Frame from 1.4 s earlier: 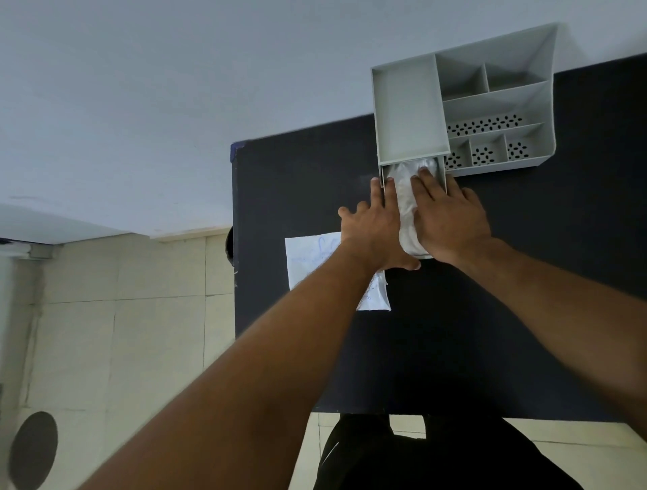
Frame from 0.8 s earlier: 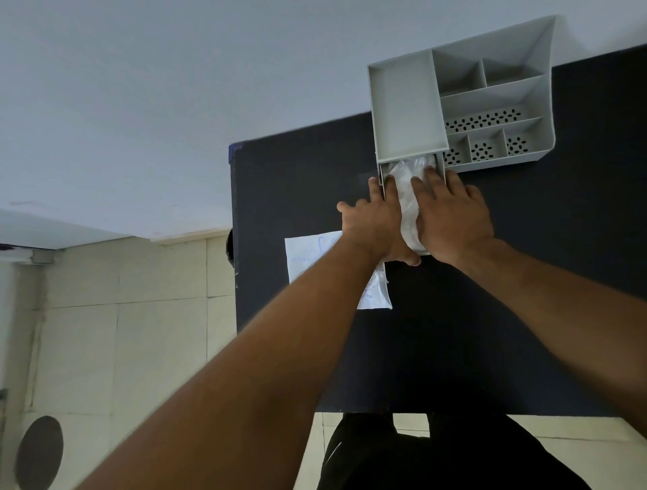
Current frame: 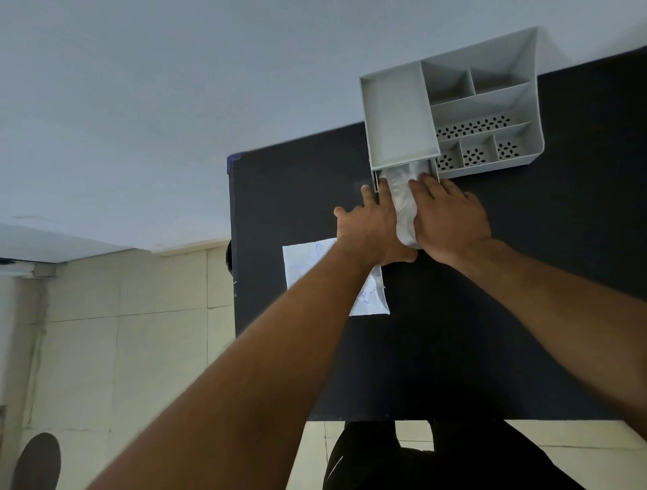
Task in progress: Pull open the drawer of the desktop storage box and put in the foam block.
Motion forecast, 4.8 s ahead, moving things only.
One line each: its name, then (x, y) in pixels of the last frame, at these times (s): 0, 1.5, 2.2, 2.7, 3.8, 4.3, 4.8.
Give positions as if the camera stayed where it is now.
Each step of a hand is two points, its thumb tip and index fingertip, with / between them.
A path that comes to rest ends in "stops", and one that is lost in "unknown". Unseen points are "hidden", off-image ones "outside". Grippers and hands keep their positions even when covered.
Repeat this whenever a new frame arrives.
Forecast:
left hand: (419, 254)/(384, 179) (413, 215)/(380, 174) (422, 233)/(383, 176) (418, 236)/(388, 185) (418, 210)/(397, 198) (426, 207)/(415, 209) (421, 207)/(407, 175)
right hand: (419, 219)/(415, 182) (416, 204)/(418, 187) (426, 216)/(421, 187) (427, 224)/(427, 196) (429, 220)/(433, 197) (422, 230)/(439, 193) (423, 226)/(436, 192)

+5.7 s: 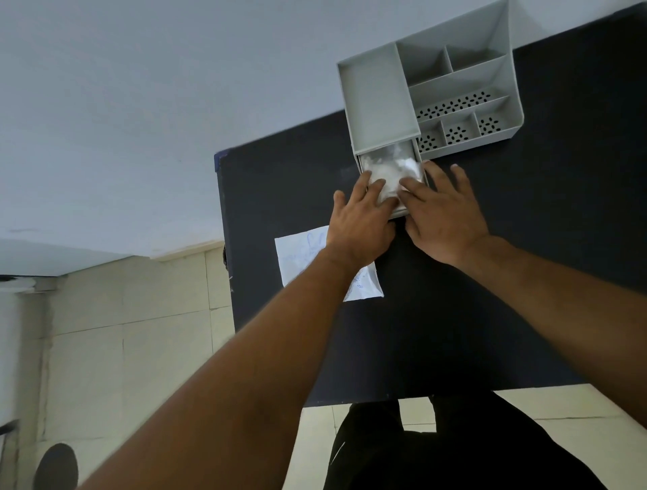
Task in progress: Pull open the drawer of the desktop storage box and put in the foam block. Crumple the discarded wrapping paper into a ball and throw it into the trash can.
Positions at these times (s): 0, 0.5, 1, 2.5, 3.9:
white foam block: (390, 177) (386, 172) (388, 163) hidden hidden
grey storage box drawer: (392, 182) (389, 178) (392, 171) (387, 156) (387, 153)
left hand: (391, 223)/(390, 201) (381, 205)/(386, 186) (375, 203)/(378, 176) (366, 174)/(369, 146) (315, 297)/(297, 264)
right hand: (410, 220)/(407, 194) (402, 206)/(396, 173) (405, 199)/(399, 154) (404, 156)/(399, 151) (344, 288)/(332, 244)

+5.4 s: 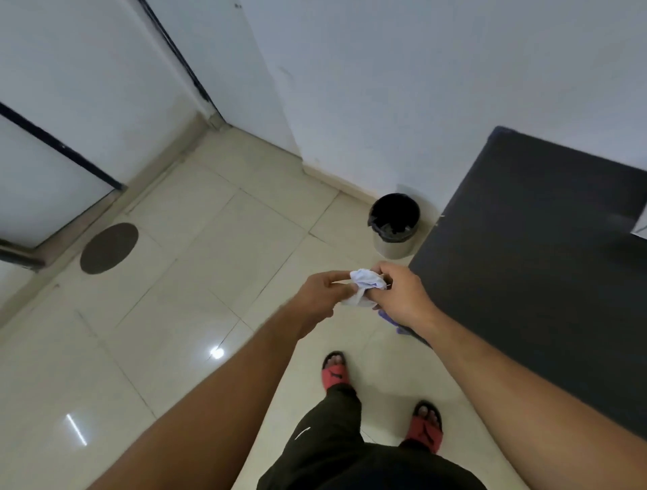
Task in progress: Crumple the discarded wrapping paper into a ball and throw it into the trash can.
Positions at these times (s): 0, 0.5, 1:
white wrapping paper: (365, 285) (269, 244) (304, 204)
left hand: (354, 288)/(361, 279) (272, 247)/(274, 250) (297, 211)/(311, 218)
right hand: (367, 290)/(372, 290) (268, 248)/(263, 231) (303, 199)/(302, 200)

